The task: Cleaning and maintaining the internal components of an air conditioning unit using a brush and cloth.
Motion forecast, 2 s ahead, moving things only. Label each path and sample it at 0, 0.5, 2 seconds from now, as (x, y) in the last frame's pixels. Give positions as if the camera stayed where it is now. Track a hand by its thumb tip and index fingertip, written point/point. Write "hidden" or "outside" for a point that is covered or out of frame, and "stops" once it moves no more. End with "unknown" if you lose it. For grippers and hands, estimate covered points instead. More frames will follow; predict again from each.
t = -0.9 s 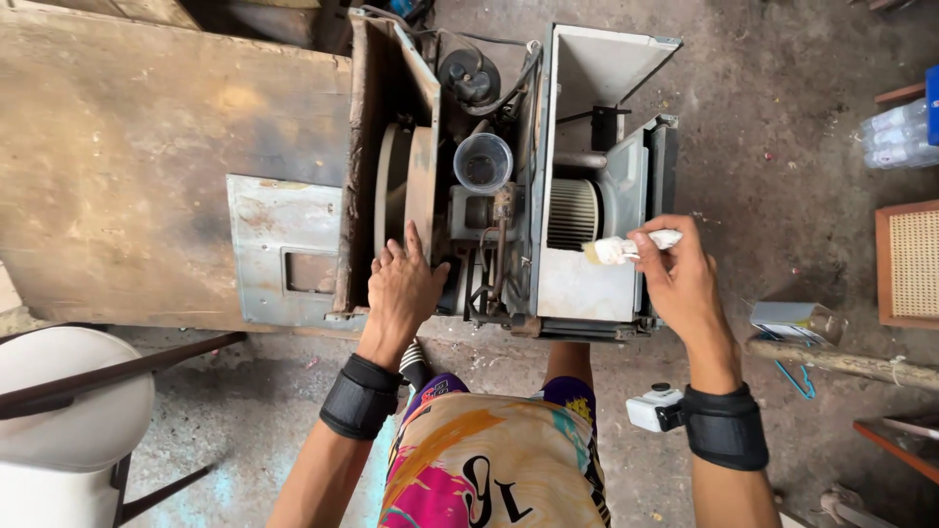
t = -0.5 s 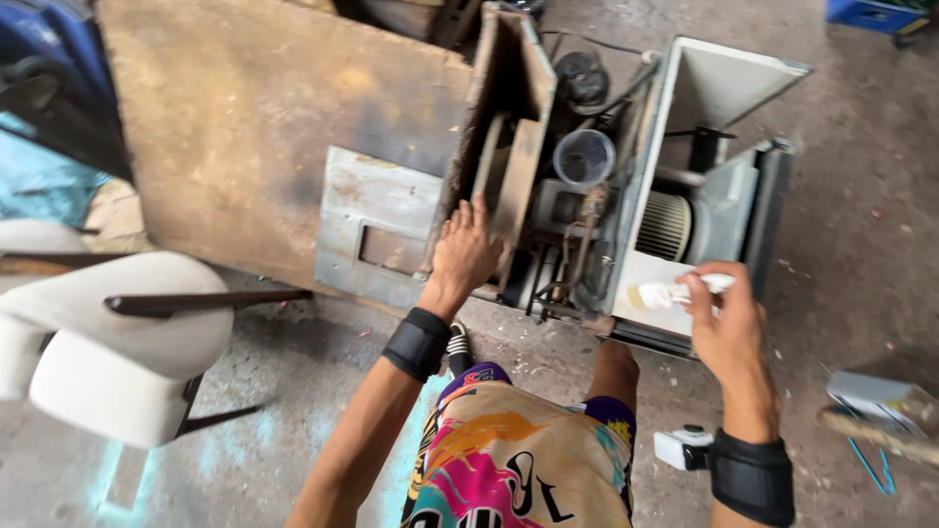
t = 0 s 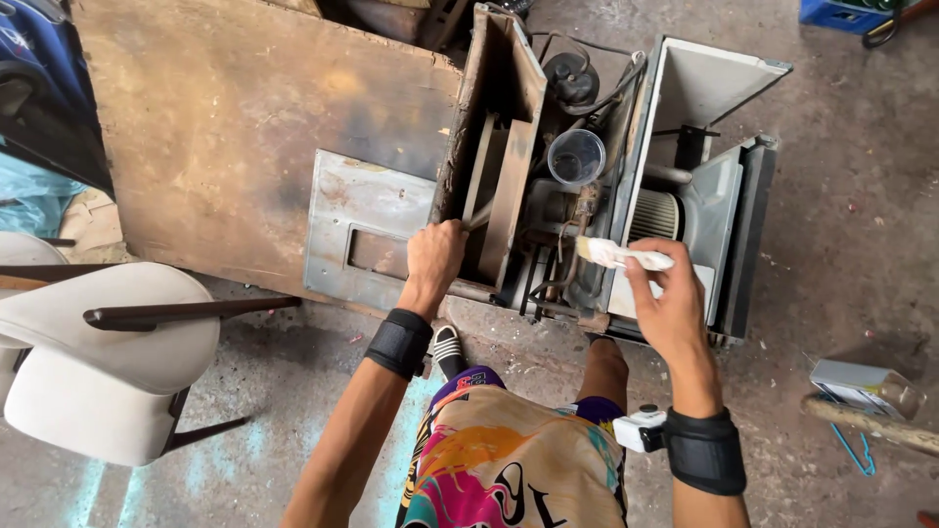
white paintbrush: (622, 255) (580, 236) (529, 298)
left hand: (467, 230)/(456, 232) (475, 224)/(469, 225) (471, 214)/(460, 198)
right hand: (630, 262)/(644, 245) (585, 239)/(597, 223) (521, 318)/(538, 312)

